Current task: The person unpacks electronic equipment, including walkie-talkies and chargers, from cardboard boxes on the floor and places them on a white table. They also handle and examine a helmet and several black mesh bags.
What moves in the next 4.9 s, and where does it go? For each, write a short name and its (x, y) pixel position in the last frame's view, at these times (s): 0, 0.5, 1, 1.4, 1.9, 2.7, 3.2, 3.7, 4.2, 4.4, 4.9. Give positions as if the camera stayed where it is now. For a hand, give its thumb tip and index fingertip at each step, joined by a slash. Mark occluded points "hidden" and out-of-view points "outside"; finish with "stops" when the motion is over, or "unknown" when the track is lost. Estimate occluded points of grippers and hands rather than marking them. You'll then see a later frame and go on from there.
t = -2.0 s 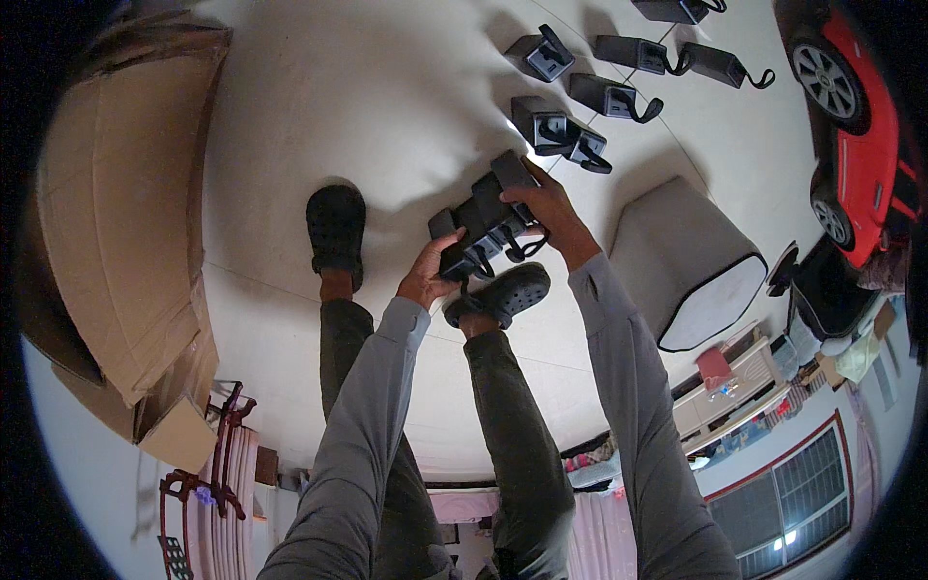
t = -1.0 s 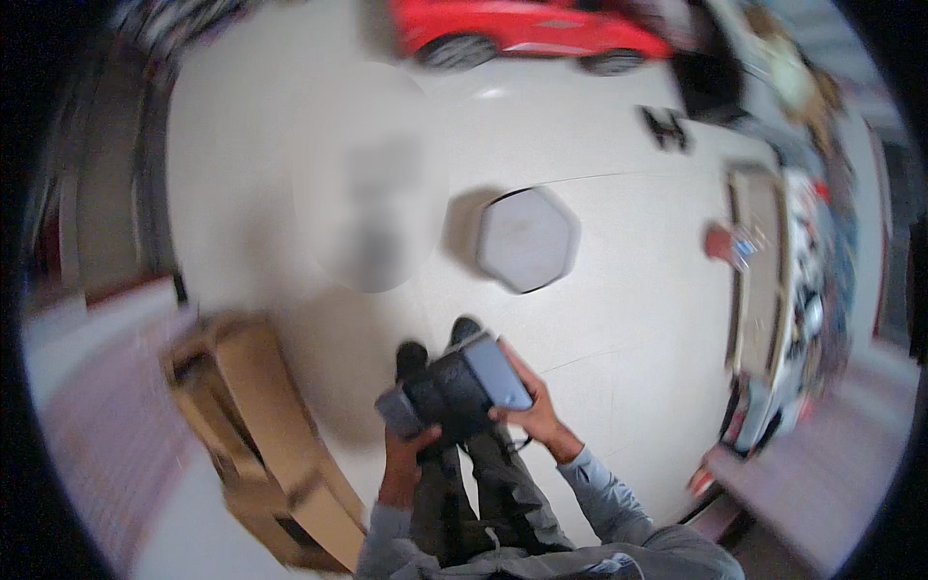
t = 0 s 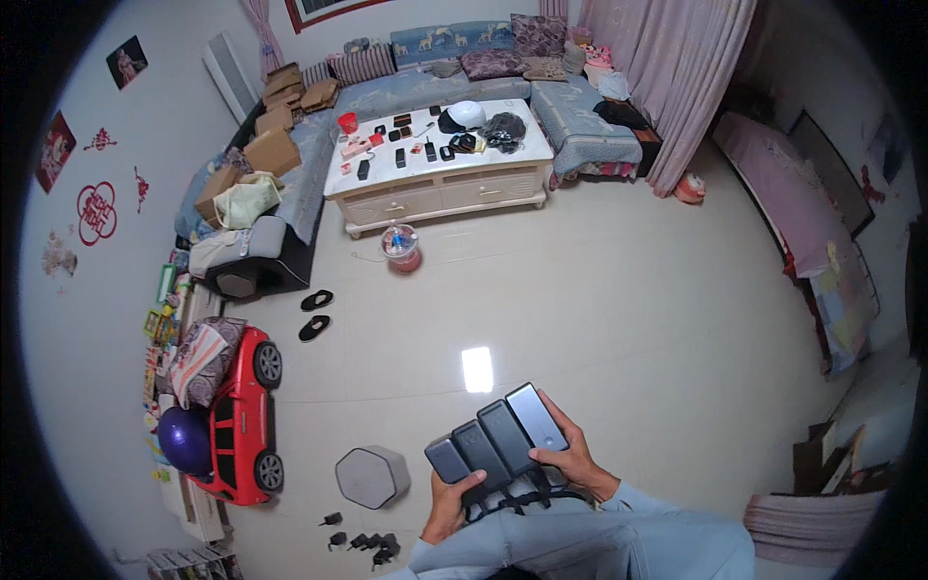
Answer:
bunch of four power banks: (496, 442) (552, 273) (586, 129) (566, 91) (538, 78) (516, 92) (516, 94) (515, 93) (526, 90) stops
left hand: (486, 475)/(468, 451) (536, 258)/(526, 251) (577, 113)/(570, 118) (563, 79)/(558, 84) (533, 65)/(535, 69) (510, 82)/(509, 85) (509, 79)/(508, 84) (505, 81)/(507, 85) (509, 74)/(509, 83) (542, 95)/(547, 98) (606, 163)/(603, 174)
right hand: (532, 453)/(539, 394) (572, 251)/(586, 229) (599, 105)/(603, 101) (576, 68)/(573, 68) (545, 63)/(546, 70) (522, 80)/(523, 85) (523, 86)/(522, 92) (523, 82)/(521, 86) (538, 77)/(540, 89) (558, 87)/(559, 94) (577, 126)/(572, 131)

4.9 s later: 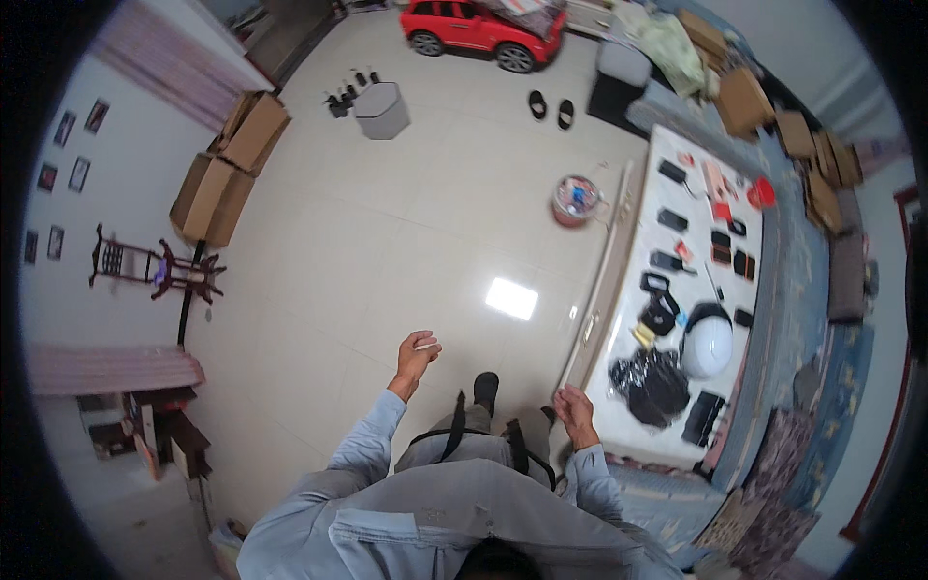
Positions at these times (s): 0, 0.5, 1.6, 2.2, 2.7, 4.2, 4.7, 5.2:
bunch of four power banks: (342, 100) (342, 100) (342, 100) (342, 100) (340, 100) (343, 96) (318, 44) (303, 26)
left hand: (439, 348)/(431, 333) (335, 272)/(338, 273) (273, 73)/(276, 77) (327, 81)/(327, 84) (338, 94)/(339, 97) (338, 89)/(337, 93) (310, 36)/(315, 41) (294, 15)/(311, 14)
right hand: (565, 395)/(567, 385) (479, 253)/(476, 251) (319, 74)/(322, 76) (353, 77)/(354, 82) (343, 92)/(347, 94) (344, 88)/(352, 91) (317, 36)/(335, 35) (294, 25)/(312, 30)

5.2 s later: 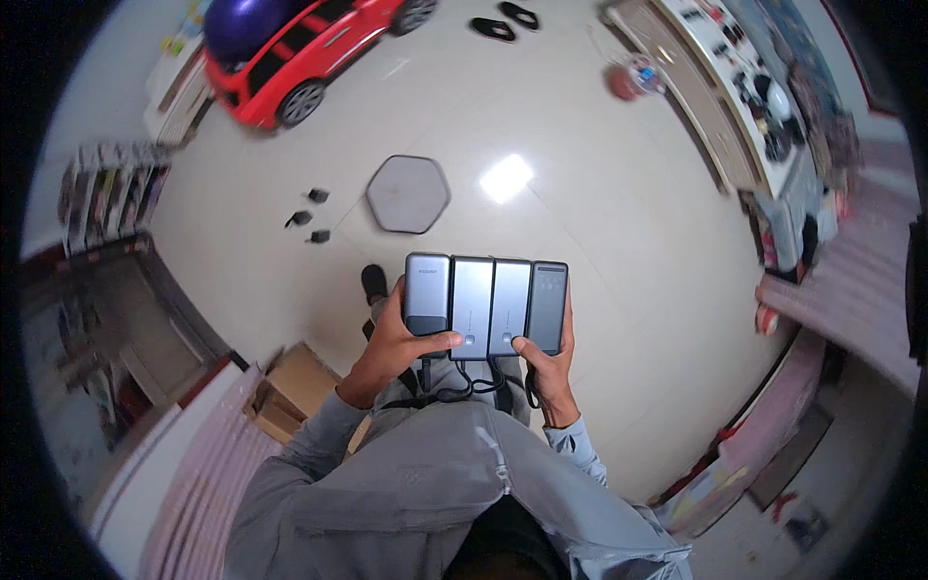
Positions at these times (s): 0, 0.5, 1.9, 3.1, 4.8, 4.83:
bunch of four power banks: (487, 306) (751, 268) (833, 158) (803, 127) (795, 138) (795, 138)
left hand: (460, 339)/(435, 277) (772, 276)/(755, 235) (842, 153)/(838, 153) (809, 119)/(804, 120) (803, 135)/(798, 121) (803, 135)/(798, 121)
right hand: (514, 336)/(557, 278) (767, 299)/(768, 281) (843, 167)/(839, 167) (812, 131)/(808, 133) (803, 148)/(799, 148) (802, 147)/(800, 145)

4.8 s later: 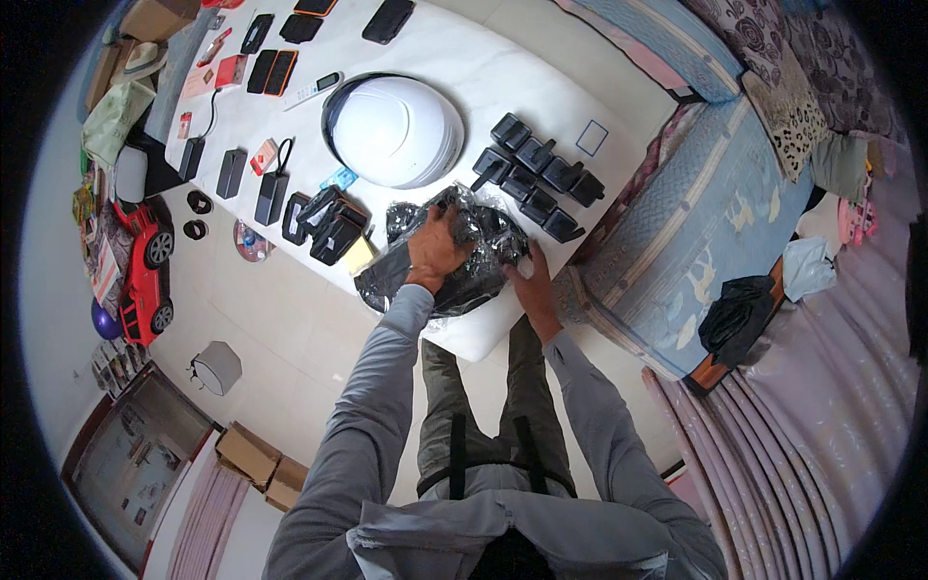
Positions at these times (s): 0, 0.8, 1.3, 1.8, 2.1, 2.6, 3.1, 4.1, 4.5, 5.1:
bunch of three power banks: hidden hidden (220, 377) (220, 377) (220, 377) (220, 377) (220, 377) (212, 373) (214, 374) (188, 412)
left hand: (472, 248)/(454, 204) (329, 417)/(326, 412) (330, 490)/(327, 488) (261, 496)/(262, 492) (287, 499)/(288, 496) (266, 487)/(268, 487) (199, 449)/(201, 447) (218, 378)/(219, 377) (215, 376)/(216, 374) (187, 418)/(191, 414)
right hand: (508, 267)/(530, 242) (437, 420)/(440, 407) (354, 471)/(357, 463) (275, 467)/(277, 463) (232, 438)/(234, 435) (211, 447)/(212, 443) (198, 419)/(200, 416) (208, 372)/(208, 369) (213, 373)/(213, 370) (187, 415)/(187, 405)

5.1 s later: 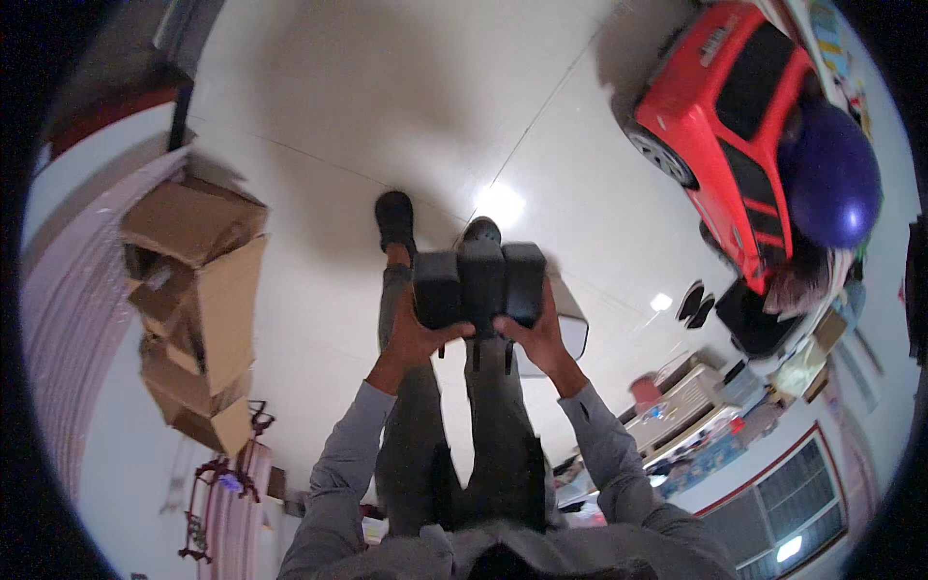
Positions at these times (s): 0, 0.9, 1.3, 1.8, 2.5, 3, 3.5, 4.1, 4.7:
bunch of three power banks: (480, 287) outside outside (555, 562) (595, 536) (621, 508) (635, 477) (632, 471) (635, 467)
left hand: (471, 323)/(448, 277) outside outside outside/(566, 572) (600, 552)/(603, 544) (626, 524)/(628, 518) (640, 492)/(640, 486) (639, 485)/(638, 481) (644, 481)/(642, 480)
right hand: (491, 321)/(518, 275) outside outside outside/(557, 575) (597, 553)/(595, 547) (623, 525)/(620, 520) (638, 492)/(635, 487) (637, 486)/(634, 481) (641, 483)/(640, 479)

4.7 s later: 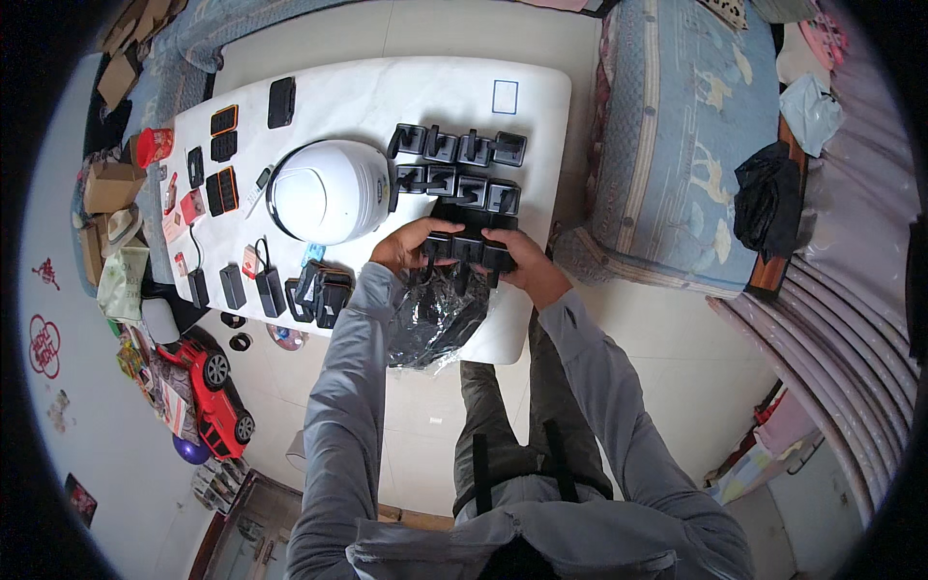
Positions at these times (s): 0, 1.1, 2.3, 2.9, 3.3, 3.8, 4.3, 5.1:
bunch of three power banks: (471, 239) (472, 228) (518, 207) (518, 207) (518, 207) (518, 207) (518, 207) hidden
plastic-wrapped black mesh bags: (435, 312) (435, 312) (434, 306) (453, 311) (472, 358) (495, 475) (470, 539) (431, 571)
left hand: (461, 226)/(461, 233) (409, 226)/(419, 221) (418, 365)/(391, 339) (411, 340)/(396, 337) (409, 394)/(428, 386) (435, 545)/(448, 528) outside outside
right hand: (484, 231)/(482, 228) (497, 234)/(499, 232) (450, 341)/(463, 324) (441, 342)/(450, 323) (476, 376)/(477, 362) (515, 506)/(500, 485) (484, 569)/(471, 556) outside

